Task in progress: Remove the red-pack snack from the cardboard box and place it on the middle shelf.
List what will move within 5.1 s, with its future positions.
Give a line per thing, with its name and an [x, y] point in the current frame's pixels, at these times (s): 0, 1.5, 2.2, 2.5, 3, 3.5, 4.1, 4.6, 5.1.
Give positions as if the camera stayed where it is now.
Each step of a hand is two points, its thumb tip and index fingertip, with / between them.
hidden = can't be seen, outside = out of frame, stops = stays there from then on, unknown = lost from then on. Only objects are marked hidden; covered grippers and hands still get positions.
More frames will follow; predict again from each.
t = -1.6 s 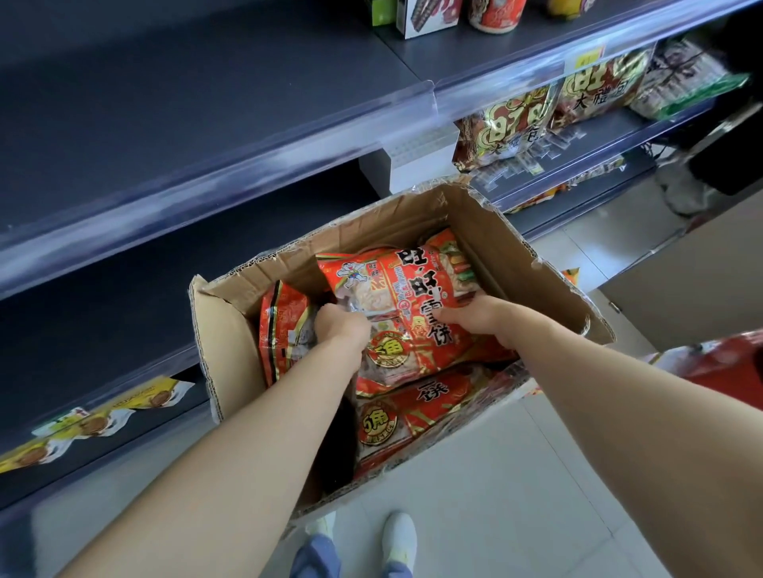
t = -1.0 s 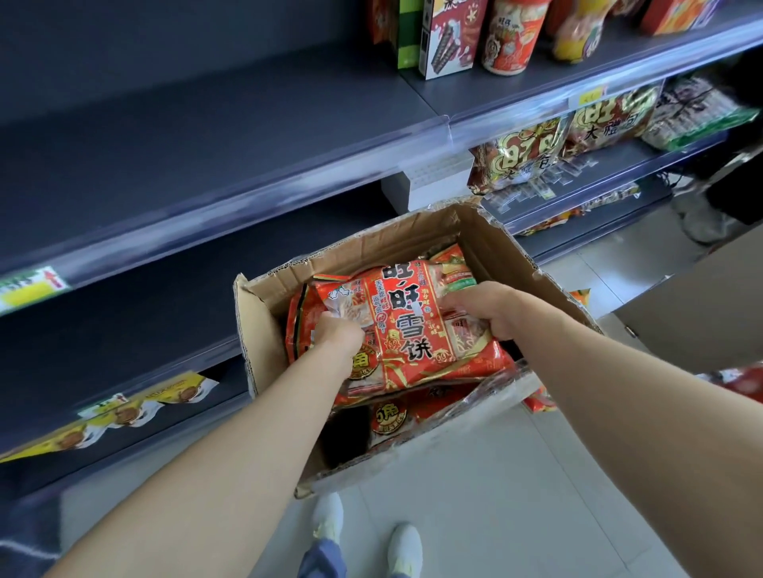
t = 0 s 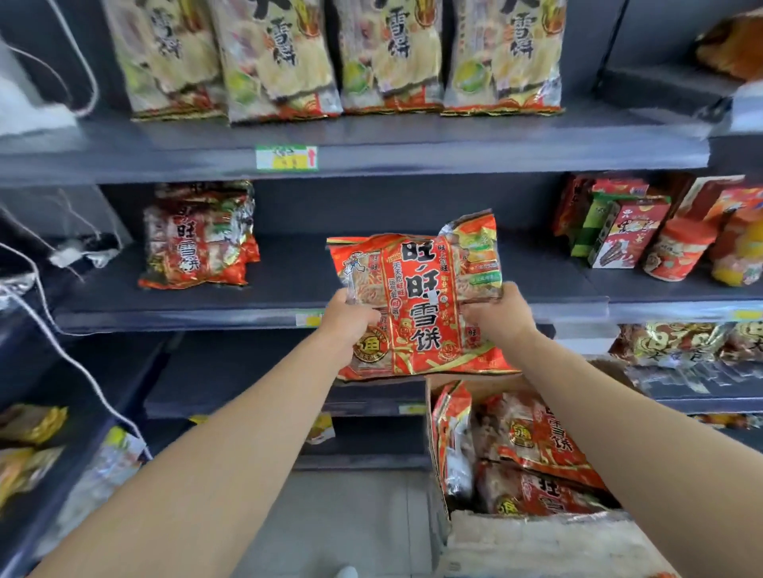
red rice cracker pack: [420, 304] [331, 216] [318, 222] stops
red rice cracker pack: [542, 435] [542, 435] [542, 435] [542, 435] [542, 435] [541, 435] [545, 436] [525, 447] [530, 448]
left hand: [379, 316]/[367, 296] [285, 226]/[272, 201] [311, 236]/[311, 223] [410, 289]/[413, 273] [532, 432]/[534, 424] [516, 458]/[504, 448] [524, 455]/[520, 453] [467, 437]/[457, 435] [502, 411]/[474, 413]
right hand: [466, 307]/[483, 293] [334, 222]/[341, 211] [345, 246]/[350, 232] [439, 288]/[444, 269] [587, 425]/[599, 424] [582, 466]/[591, 471] [576, 469]/[582, 470] [561, 443]/[581, 450] [562, 435]/[568, 464]

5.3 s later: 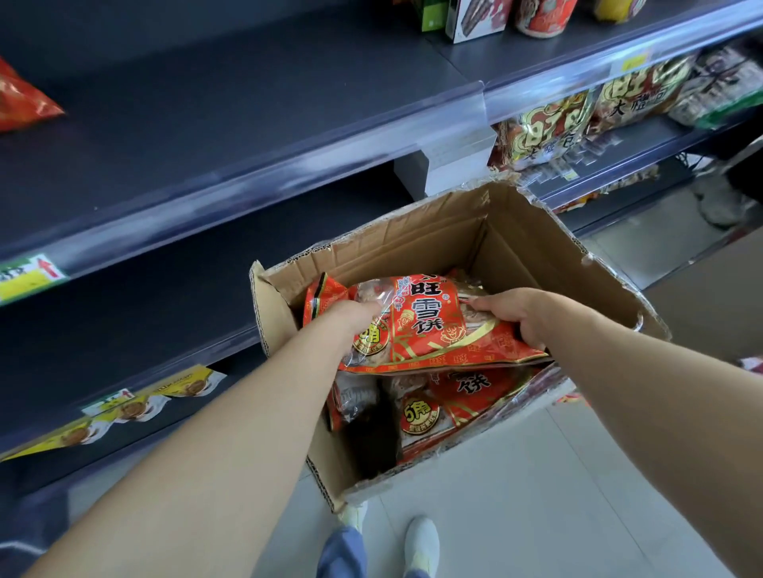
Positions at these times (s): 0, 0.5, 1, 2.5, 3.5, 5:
red rice cracker pack: [427, 322] [417, 294] [334, 190] [24, 134] outside outside
red rice cracker pack: [455, 403] [455, 403] [455, 403] [455, 403] [455, 403] [451, 377]
right hand: [465, 305]/[482, 331] [483, 274]/[483, 267] [386, 161]/[412, 148] outside [44, 135]/[47, 76] [477, 352]/[495, 358]

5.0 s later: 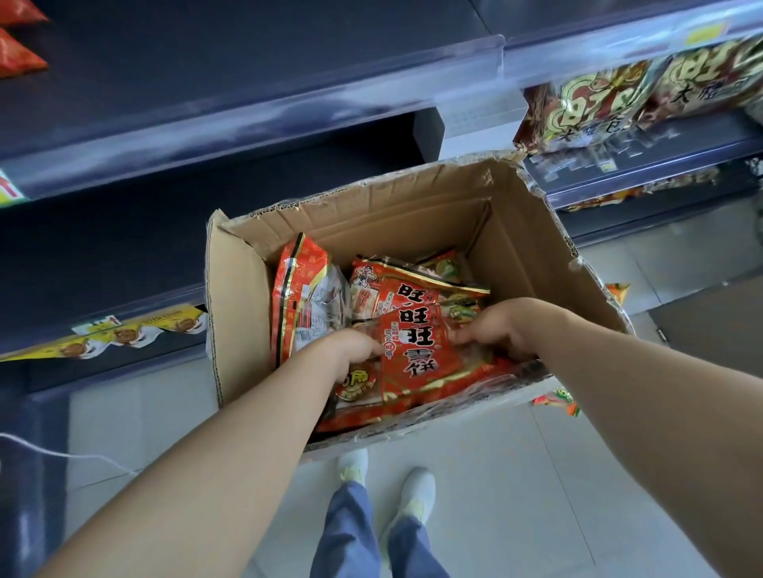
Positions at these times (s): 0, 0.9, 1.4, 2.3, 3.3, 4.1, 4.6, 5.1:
red rice cracker pack: [411, 364] [374, 274] [96, 38] outside outside outside stops
red rice cracker pack: [411, 292] [411, 292] [411, 292] [411, 292] [411, 292] [411, 292] [411, 292] [404, 331]
left hand: [390, 351]/[368, 358] [302, 265]/[279, 248] outside outside outside outside [319, 202]/[323, 174] [355, 305]/[337, 288]
right hand: [443, 343]/[465, 352] [448, 222]/[487, 250] [209, 7]/outside outside outside outside [375, 196]/[370, 155] [438, 312]/[445, 307]

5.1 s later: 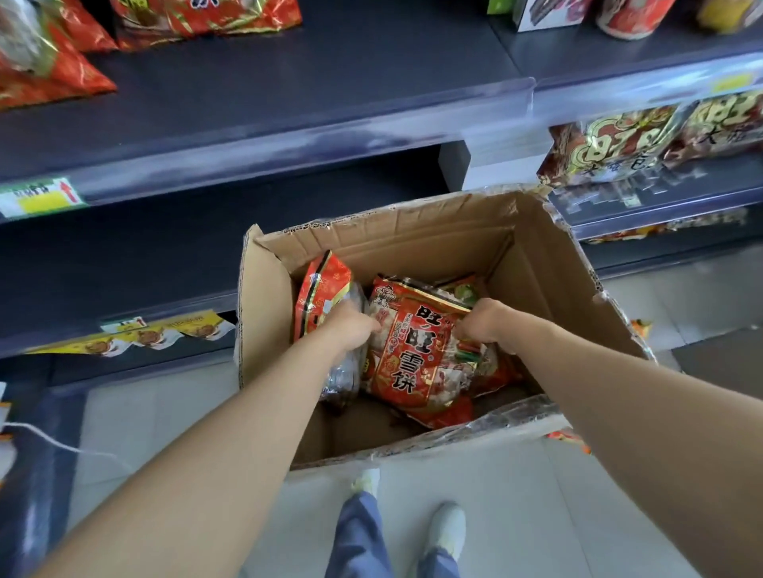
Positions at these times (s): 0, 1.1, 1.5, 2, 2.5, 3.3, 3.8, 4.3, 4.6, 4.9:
red rice cracker pack: [420, 352] [418, 340] [428, 313] [440, 221] [263, 21] outside outside stops
left hand: [376, 323]/[358, 305] [389, 322]/[390, 308] [394, 312]/[403, 299] [386, 235]/[372, 219] [149, 25]/outside [124, 14]/outside [115, 14]/outside [201, 73]/[200, 35] [336, 226]/[341, 202] [341, 309]/[325, 287]
right hand: [458, 336]/[465, 331] [430, 315]/[438, 318] [454, 299]/[453, 283] [533, 161]/[522, 172] outside outside [231, 19]/outside [294, 69]/[294, 32] [395, 202]/[388, 177] [410, 298]/[409, 272]

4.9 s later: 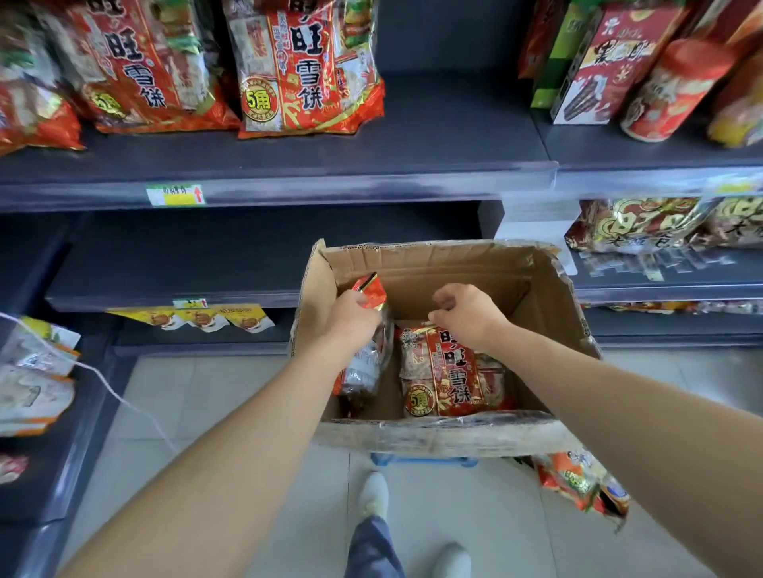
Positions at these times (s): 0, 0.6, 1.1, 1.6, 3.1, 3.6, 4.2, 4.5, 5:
red rice cracker pack: [365, 346] [374, 347] [385, 361] [396, 377] [420, 221] [401, 142] [412, 77] [435, 69] [455, 56]
left hand: [376, 312]/[365, 294] [372, 328]/[371, 330] [395, 327]/[390, 300] [399, 327]/[401, 305] [478, 192]/[473, 191] [370, 154]/[349, 200] [381, 100]/[362, 93] [397, 86]/[373, 56] [409, 82]/[394, 48]
right hand: [430, 312]/[433, 294] [402, 322]/[411, 313] [384, 380]/[415, 375] [436, 380]/[440, 386] [502, 228]/[498, 200] [494, 177]/[493, 130] [476, 39]/[466, 84] [471, 88]/[501, 79] [485, 78]/[522, 62]

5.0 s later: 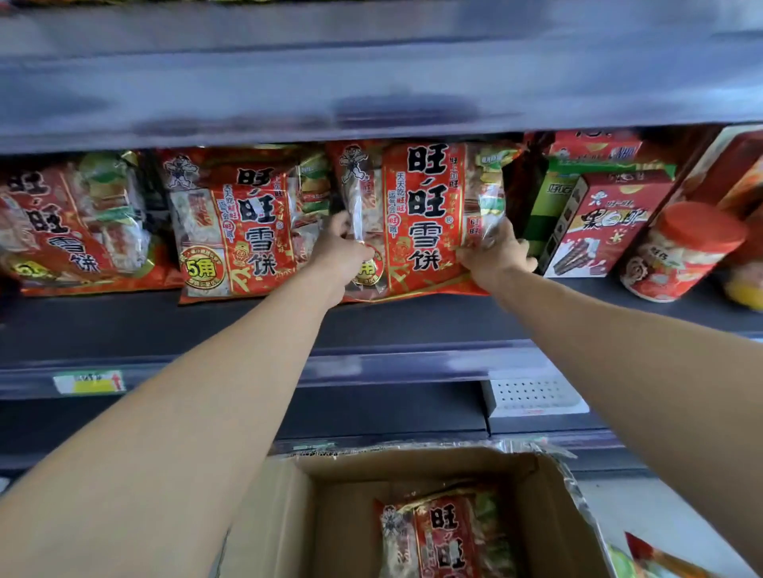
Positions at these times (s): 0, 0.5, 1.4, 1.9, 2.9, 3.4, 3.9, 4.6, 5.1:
red rice cracker pack: [423, 218] [424, 233] [428, 241] [428, 241] [428, 241] [428, 241] [428, 241] hidden hidden
red rice cracker pack: [444, 536] [444, 536] [444, 536] [444, 536] [448, 575] outside outside [467, 320] [431, 269]
left hand: [371, 253]/[354, 214] [382, 263]/[361, 232] [421, 364]/[428, 339] [432, 500]/[435, 480] [411, 568]/[397, 562] outside/[387, 572] outside/[309, 559] [394, 351]/[375, 317] [387, 278]/[353, 251]
right hand: [458, 242]/[498, 222] [459, 254]/[497, 238] [494, 367]/[490, 341] [478, 513]/[482, 496] [465, 577]/[475, 565] outside/[482, 568] outside [559, 329]/[591, 340] [472, 258]/[489, 257]

